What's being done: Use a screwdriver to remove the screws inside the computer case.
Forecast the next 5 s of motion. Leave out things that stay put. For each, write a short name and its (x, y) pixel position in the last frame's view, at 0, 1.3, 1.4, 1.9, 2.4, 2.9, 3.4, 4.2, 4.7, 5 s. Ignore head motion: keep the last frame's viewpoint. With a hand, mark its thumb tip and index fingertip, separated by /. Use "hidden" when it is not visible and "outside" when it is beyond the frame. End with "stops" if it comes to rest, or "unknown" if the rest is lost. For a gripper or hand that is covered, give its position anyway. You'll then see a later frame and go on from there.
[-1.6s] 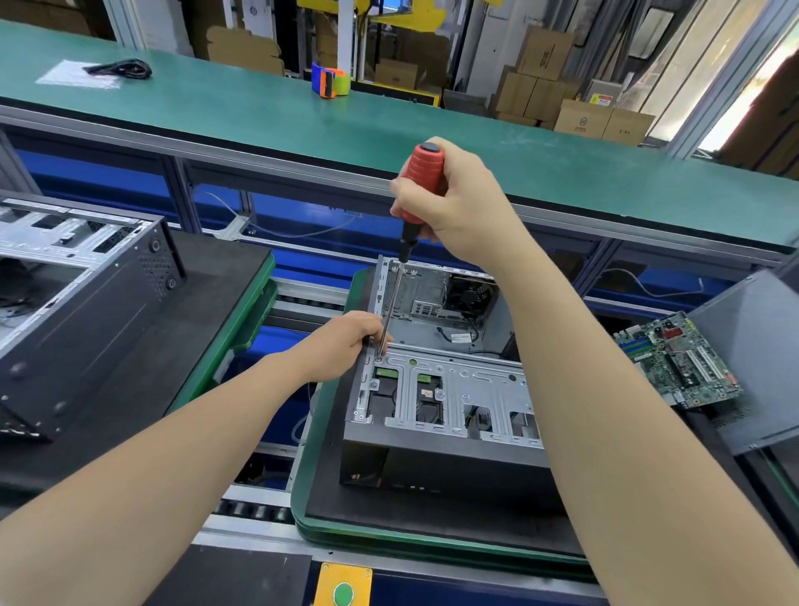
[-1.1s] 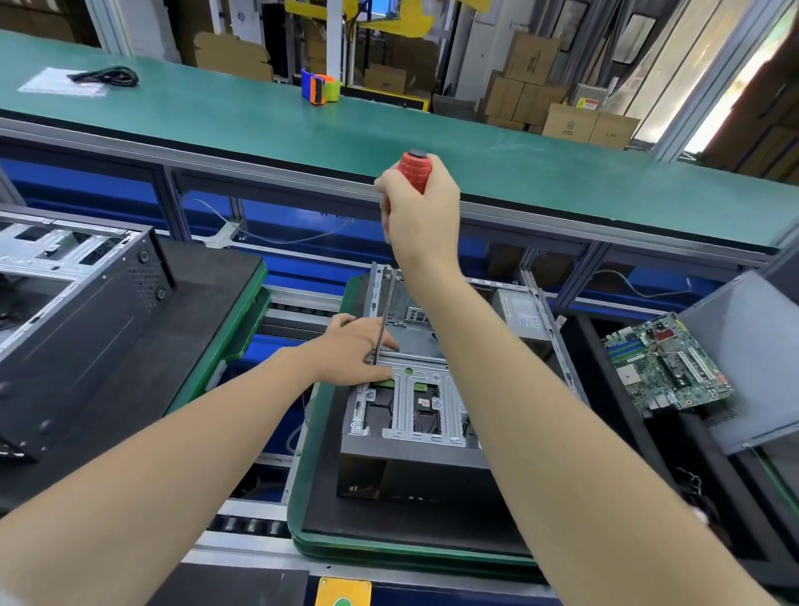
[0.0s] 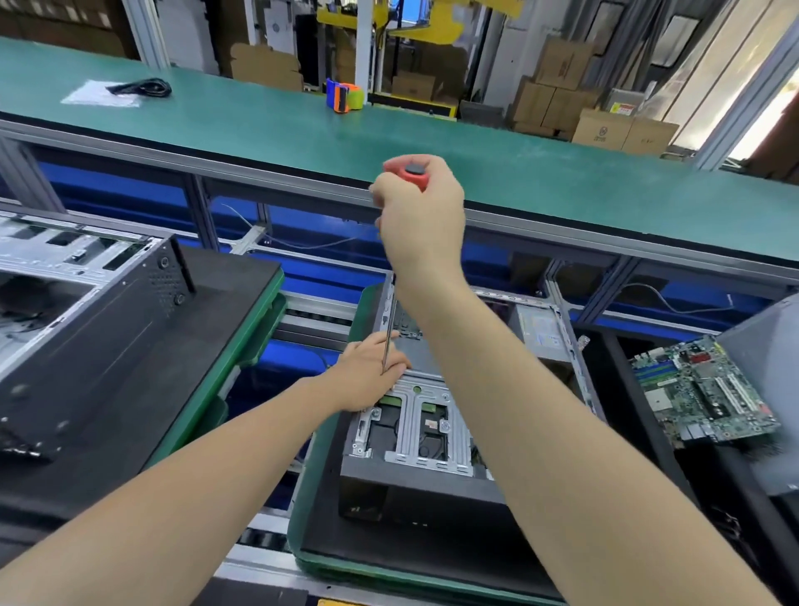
red-handled screwdriver: (403, 250) (415, 253) (408, 249) (414, 252) (414, 254) (431, 261) (428, 253) (421, 252) (415, 248) (404, 249)
right hand: (377, 191)/(384, 178) (391, 181)/(413, 216) (378, 196)/(405, 219) (386, 223)/(403, 228) (393, 167)/(410, 216) (402, 234)/(422, 233) (414, 175)/(418, 207) (397, 219)/(415, 224) (390, 179)/(407, 216) (369, 227)/(402, 226)

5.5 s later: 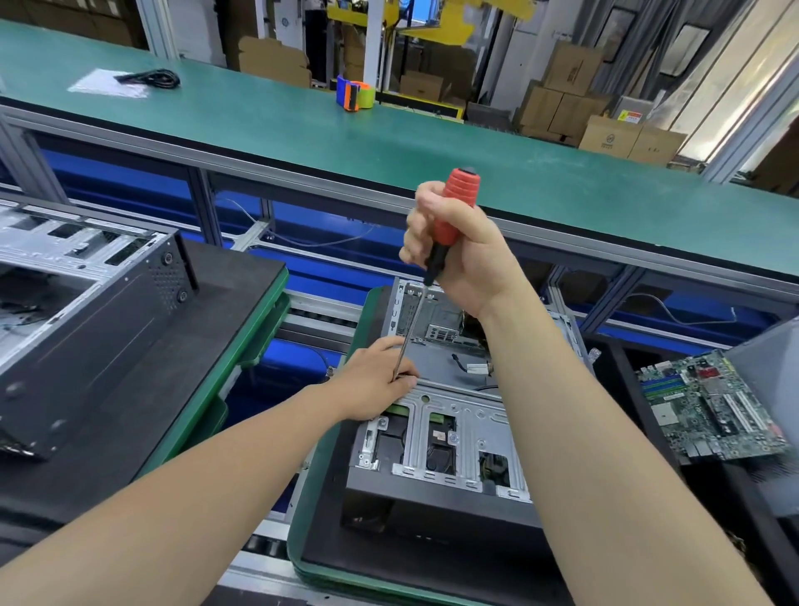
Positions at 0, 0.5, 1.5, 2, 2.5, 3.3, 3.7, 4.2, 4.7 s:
red-handled screwdriver: (438, 252) (422, 260) (407, 263) (439, 268) (424, 261) (417, 254) (427, 260) (419, 262) (426, 262)
left hand: (414, 375)/(418, 376) (400, 410)/(422, 380) (387, 397)/(428, 374) (376, 381)/(423, 375) (370, 365)/(395, 369) (429, 380)/(392, 380) (435, 386)/(390, 375) (433, 397)/(389, 375) (432, 393)/(394, 382)
right hand: (412, 203)/(421, 206) (385, 218)/(418, 231) (364, 211)/(400, 232) (419, 233)/(440, 239) (405, 198)/(419, 211) (442, 191)/(398, 206) (386, 222)/(420, 235) (377, 231)/(395, 244) (394, 188)/(424, 224)

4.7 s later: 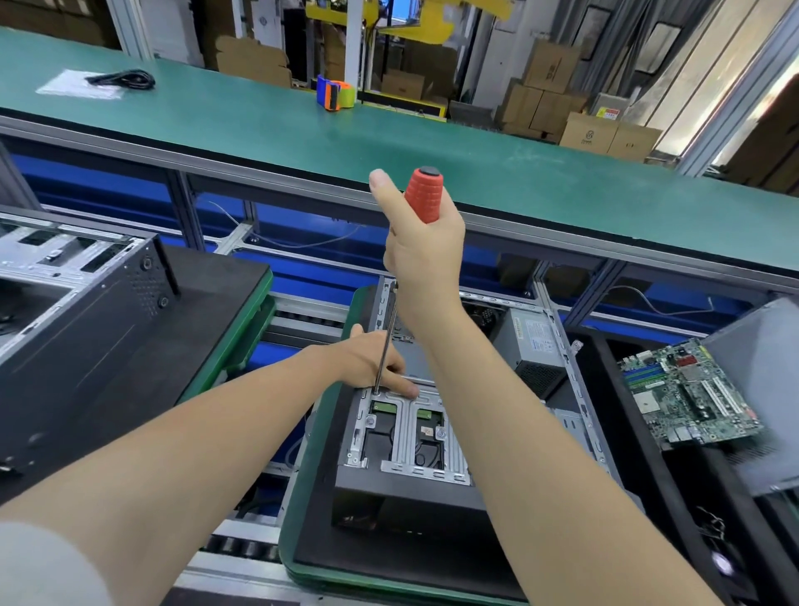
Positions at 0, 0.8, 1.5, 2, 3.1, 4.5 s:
red-handled screwdriver: (407, 260) (423, 260) (441, 254) (440, 260) (414, 263) (418, 270)
left hand: (419, 390)/(382, 381) (424, 391)/(386, 382) (417, 377)/(403, 375) (400, 376)/(395, 380) (398, 380)/(393, 383) (398, 381)/(390, 383)
right hand: (374, 187)/(404, 222) (410, 208)/(420, 202) (425, 183)/(445, 213) (423, 191)/(436, 217) (390, 192)/(409, 214) (386, 251)/(412, 244)

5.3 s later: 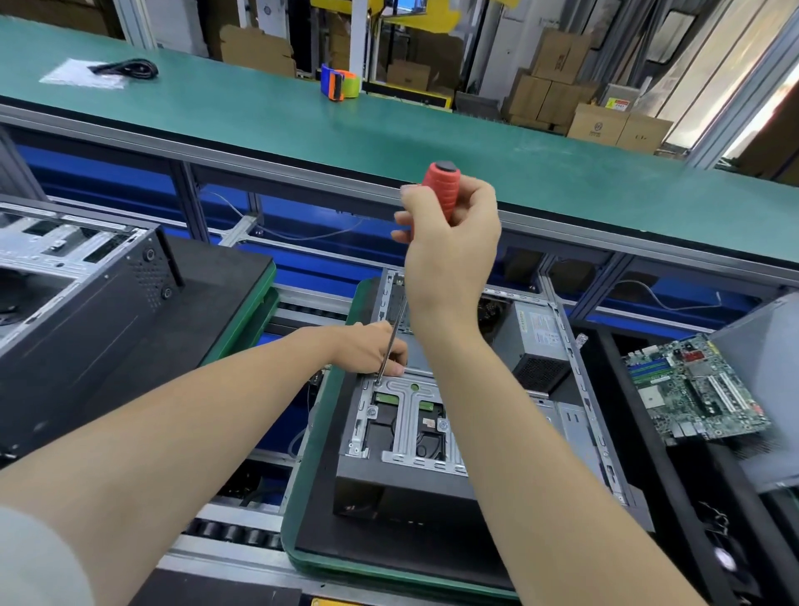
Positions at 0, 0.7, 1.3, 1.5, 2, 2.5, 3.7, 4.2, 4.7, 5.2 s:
red-handled screwdriver: (418, 254) (417, 247) (421, 251) (418, 250) (415, 245) (420, 243) (475, 212) (524, 235) (706, 299) (776, 411)
left hand: (396, 370)/(385, 376) (402, 373)/(395, 374) (403, 370)/(400, 372) (400, 372)/(398, 376) (401, 372)/(395, 373) (400, 371)/(396, 373) (392, 373)/(414, 368) (441, 371)/(438, 373) (591, 410)/(590, 410) (681, 517)/(677, 520)
right hand: (412, 200)/(427, 198) (394, 179)/(414, 185) (426, 181)/(440, 176) (418, 178)/(428, 185) (407, 164)/(409, 175) (442, 176)/(438, 173) (492, 139)/(495, 133) (552, 159)/(555, 152) (708, 235)/(715, 222) (776, 366)/(775, 353)

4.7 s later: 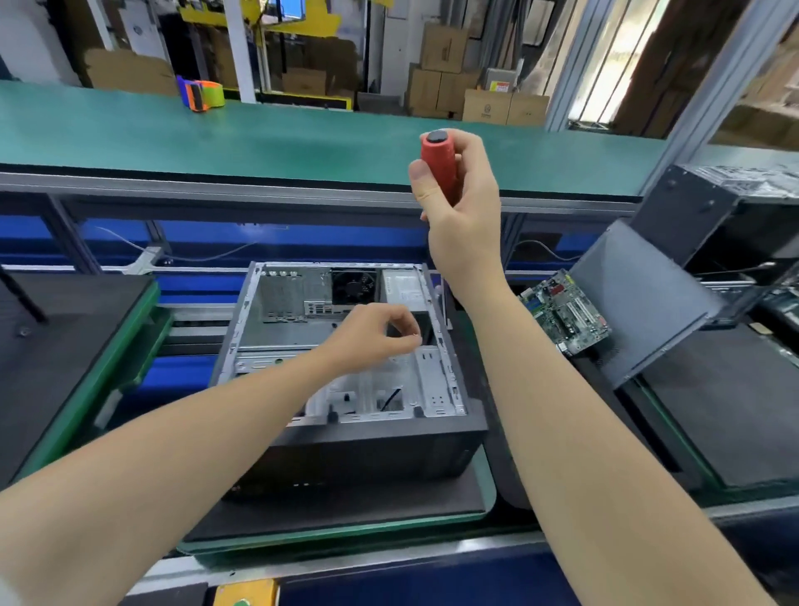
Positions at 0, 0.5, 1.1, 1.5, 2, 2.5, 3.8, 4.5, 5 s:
red-handled screwdriver: (442, 219) (554, 306) (582, 321) (533, 238) (308, 217) (263, 245) (265, 252) (266, 244) (290, 246)
left hand: (420, 340)/(418, 340) (528, 416)/(528, 420) (536, 438)/(521, 431) (516, 325)/(520, 322) (290, 339)/(334, 346) (271, 360)/(308, 370) (307, 331)/(318, 337) (348, 359)/(303, 362) (335, 354)/(298, 360)
right hand: (419, 165)/(431, 155) (542, 269)/(546, 260) (572, 285)/(574, 275) (508, 203)/(512, 182) (270, 155)/(281, 132) (225, 178)/(244, 165) (246, 192)/(248, 172) (230, 201)/(236, 207) (264, 177)/(270, 187)

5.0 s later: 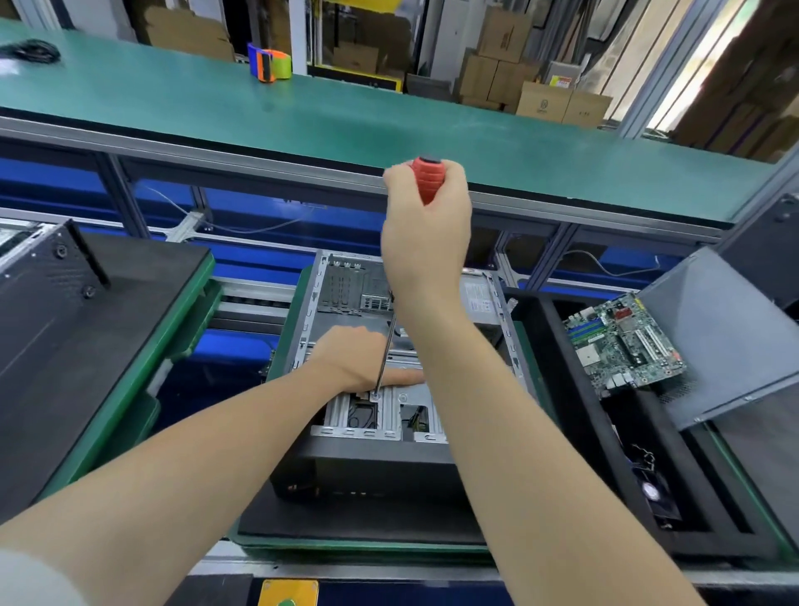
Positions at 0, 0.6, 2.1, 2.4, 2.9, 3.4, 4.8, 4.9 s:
red-handled screwdriver: (407, 255) (422, 259) (396, 245) (401, 250) (412, 258) (416, 256) (382, 248) (389, 250)
left hand: (416, 367)/(367, 363) (428, 377)/(369, 364) (427, 375)/(374, 366) (424, 382)/(399, 365) (424, 378)/(377, 370) (426, 379)/(391, 366) (425, 381)/(387, 382) (426, 381)/(384, 378)
right hand: (393, 177)/(397, 188) (393, 201)/(410, 213) (386, 154)/(380, 172) (379, 163)/(392, 193) (377, 203)/(375, 213) (391, 168)/(412, 189) (349, 169)/(362, 200) (342, 185)/(369, 206)

